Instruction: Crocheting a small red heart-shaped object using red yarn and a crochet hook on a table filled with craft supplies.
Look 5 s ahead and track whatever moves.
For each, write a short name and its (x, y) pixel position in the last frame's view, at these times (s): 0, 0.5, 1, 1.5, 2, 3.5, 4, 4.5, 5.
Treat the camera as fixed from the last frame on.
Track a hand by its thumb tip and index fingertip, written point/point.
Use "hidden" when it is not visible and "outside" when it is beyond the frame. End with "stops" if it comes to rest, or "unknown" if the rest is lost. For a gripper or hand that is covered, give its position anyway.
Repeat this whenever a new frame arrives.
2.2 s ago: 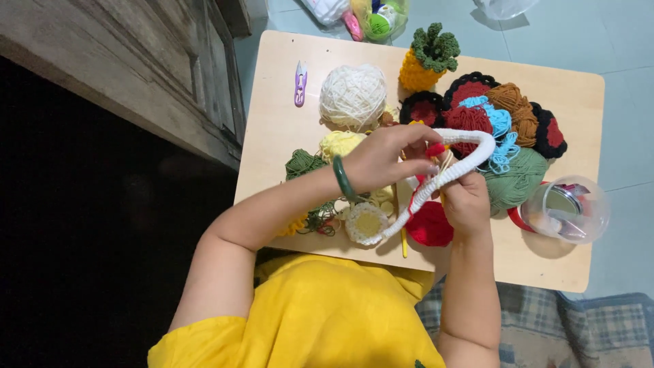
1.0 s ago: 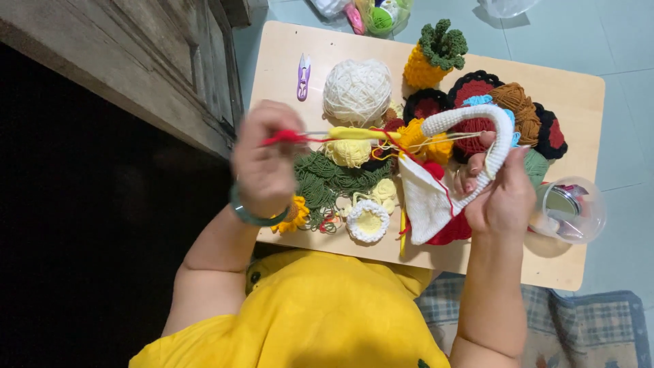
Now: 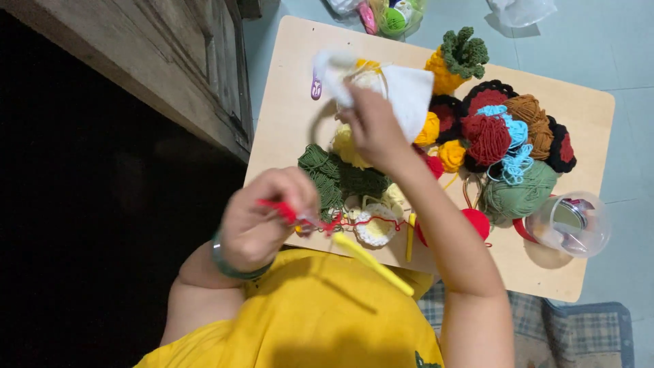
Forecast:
small red crochet piece: (285, 212) (385, 175) (386, 179) (398, 193) (409, 207) (413, 227) (415, 222) (413, 209) (415, 210)
yellow-handled crochet hook: (366, 260) (405, 203) (418, 205) (419, 213) (420, 216) (421, 220) stops
left hand: (297, 212)/(300, 211) (386, 176)/(393, 171) (395, 184)/(404, 170) (397, 199)/(404, 159) (404, 209)/(412, 176) (395, 205)/(409, 200) (404, 210)/(421, 197) (416, 213)/(436, 187) (416, 214)/(425, 172)
right hand: (352, 112)/(344, 87) (422, 215)/(410, 179) (422, 214)/(435, 189) (421, 219)/(428, 191) (423, 226)/(418, 200) (429, 243)/(422, 222) (428, 239)/(420, 216) (427, 231)/(420, 207) (424, 228)/(429, 208)

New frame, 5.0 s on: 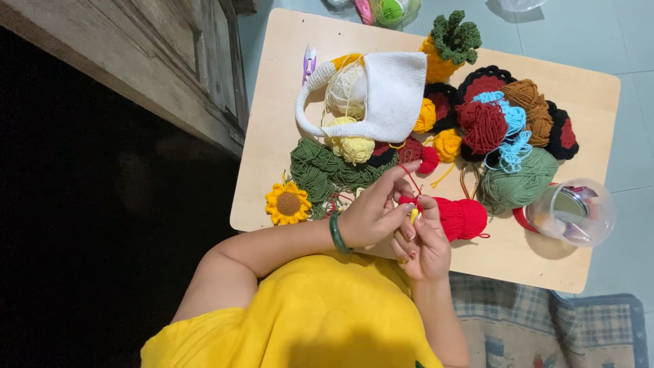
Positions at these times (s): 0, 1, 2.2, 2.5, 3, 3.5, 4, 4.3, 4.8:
left hand: (407, 205)/(414, 162) (404, 207)/(412, 156) (401, 205)/(417, 163) (401, 204)/(416, 165) (402, 205)/(418, 161) (403, 206)/(417, 161) (403, 203)/(419, 170) (406, 203)/(420, 175) (399, 196)/(401, 151)
right hand: (417, 220)/(421, 199) (425, 223)/(427, 214) (428, 229)/(418, 205) (432, 234)/(414, 211) (429, 233)/(418, 205) (432, 236)/(417, 209) (428, 232)/(417, 205) (427, 228)/(420, 200) (419, 218)/(417, 192)

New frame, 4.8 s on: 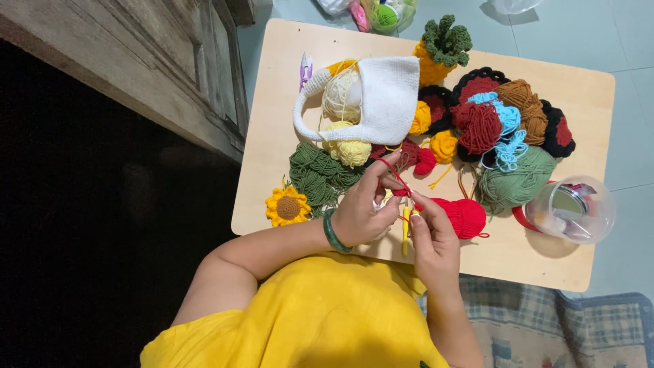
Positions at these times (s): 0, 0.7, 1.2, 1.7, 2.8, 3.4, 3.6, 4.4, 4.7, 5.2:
small red crochet piece: (402, 192) (400, 196) (400, 198) (400, 201) (402, 200) (405, 202) (404, 206) (411, 218) (405, 210) (408, 202)
yellow-handled crochet hook: (415, 212) (413, 207) (412, 208) (411, 208) (415, 208) (422, 222) (416, 223) (417, 217) (420, 229) (415, 216)
left hand: (396, 198)/(396, 153) (398, 201)/(400, 156) (395, 203)/(398, 154) (397, 204)/(406, 160) (395, 205)/(392, 142) (400, 206)/(406, 148) (403, 207)/(417, 152) (403, 214)/(412, 209) (405, 214)/(420, 200) (413, 207)/(422, 185)
right hand: (416, 219)/(414, 193) (421, 227)/(411, 203) (419, 227)/(411, 202) (420, 228)/(410, 204) (418, 220)/(413, 203) (420, 227)/(416, 199) (420, 228)/(413, 196) (429, 239)/(418, 214) (424, 234)/(415, 209) (421, 221)/(420, 196)

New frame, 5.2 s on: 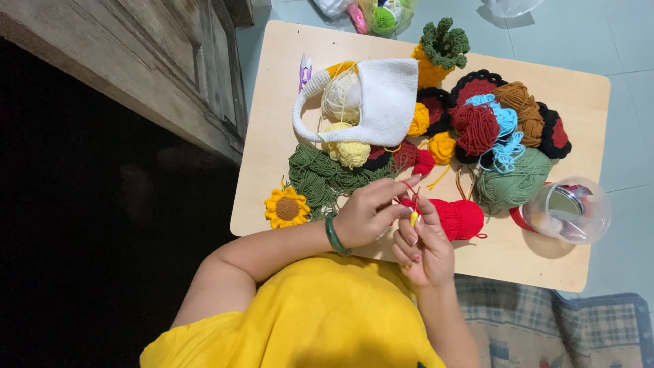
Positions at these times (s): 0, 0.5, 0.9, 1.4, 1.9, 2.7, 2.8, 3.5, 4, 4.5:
yellow-handled crochet hook: (414, 217) (416, 219) (418, 217) (422, 231) (417, 229) (410, 222) (411, 222) (410, 217) (412, 211) (407, 213)
left hand: (411, 207)/(421, 185) (404, 207)/(415, 175) (398, 204)/(414, 175) (399, 208)/(417, 180) (398, 214)/(412, 192) (391, 211)/(411, 190) (392, 211)/(411, 190) (393, 208)/(407, 196) (395, 203)/(409, 170) (398, 206)/(403, 165)
right hand: (419, 221)/(419, 197) (420, 221)/(418, 206) (426, 227)/(419, 216) (426, 234)/(420, 215) (420, 235)/(415, 212) (426, 244)/(409, 218) (424, 244)/(409, 217) (423, 238)/(409, 212) (417, 228)/(411, 203) (413, 220)/(417, 198)

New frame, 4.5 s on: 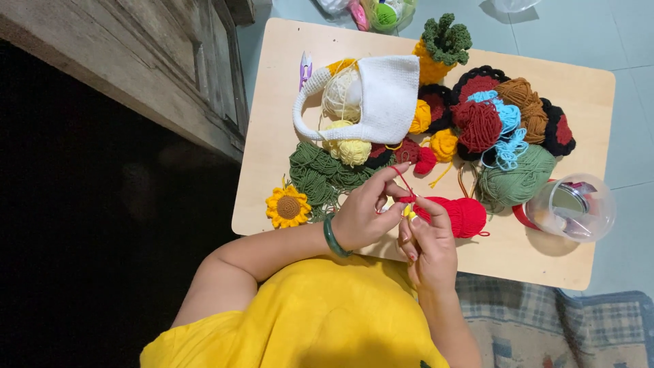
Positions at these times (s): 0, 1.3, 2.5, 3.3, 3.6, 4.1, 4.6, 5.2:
small red crochet piece: (406, 200) (409, 208) (403, 204) (402, 203) (408, 212) (407, 215) (404, 213) (403, 206)
yellow-handled crochet hook: (409, 212) (421, 225) (415, 220) (423, 232) (422, 228) (422, 233) (417, 221) (416, 214)
left hand: (400, 204)/(405, 163) (403, 212)/(416, 168) (401, 209)/(410, 162) (400, 206)/(411, 163) (406, 215)/(419, 170) (401, 216)/(416, 171) (397, 215)/(418, 179) (398, 210)/(420, 179)
right hand: (415, 219)/(419, 197) (424, 233)/(420, 207) (418, 223)/(418, 209) (424, 234)/(422, 218) (424, 233)/(421, 207) (423, 236)/(416, 212) (432, 243)/(416, 219) (428, 237)/(415, 213)

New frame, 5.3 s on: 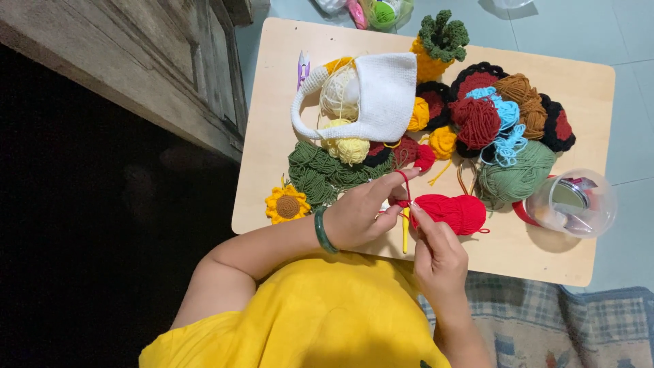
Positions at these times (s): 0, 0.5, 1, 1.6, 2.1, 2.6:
small red crochet piece: (402, 204) (402, 204) (407, 199) (400, 208) (407, 210) (415, 215)
yellow-handled crochet hook: (415, 212) (414, 211) (409, 212) (429, 227) (419, 228) (418, 222)
left hand: (395, 206)/(416, 172) (396, 206)/(412, 170) (399, 204)/(398, 155) (395, 211)/(404, 156) (402, 216)/(414, 159) (415, 231)/(435, 189)
right hand: (426, 234)/(414, 210) (423, 231)/(414, 209) (415, 218)/(417, 200) (425, 230)/(411, 210) (420, 232)/(415, 204) (422, 226)/(419, 198)

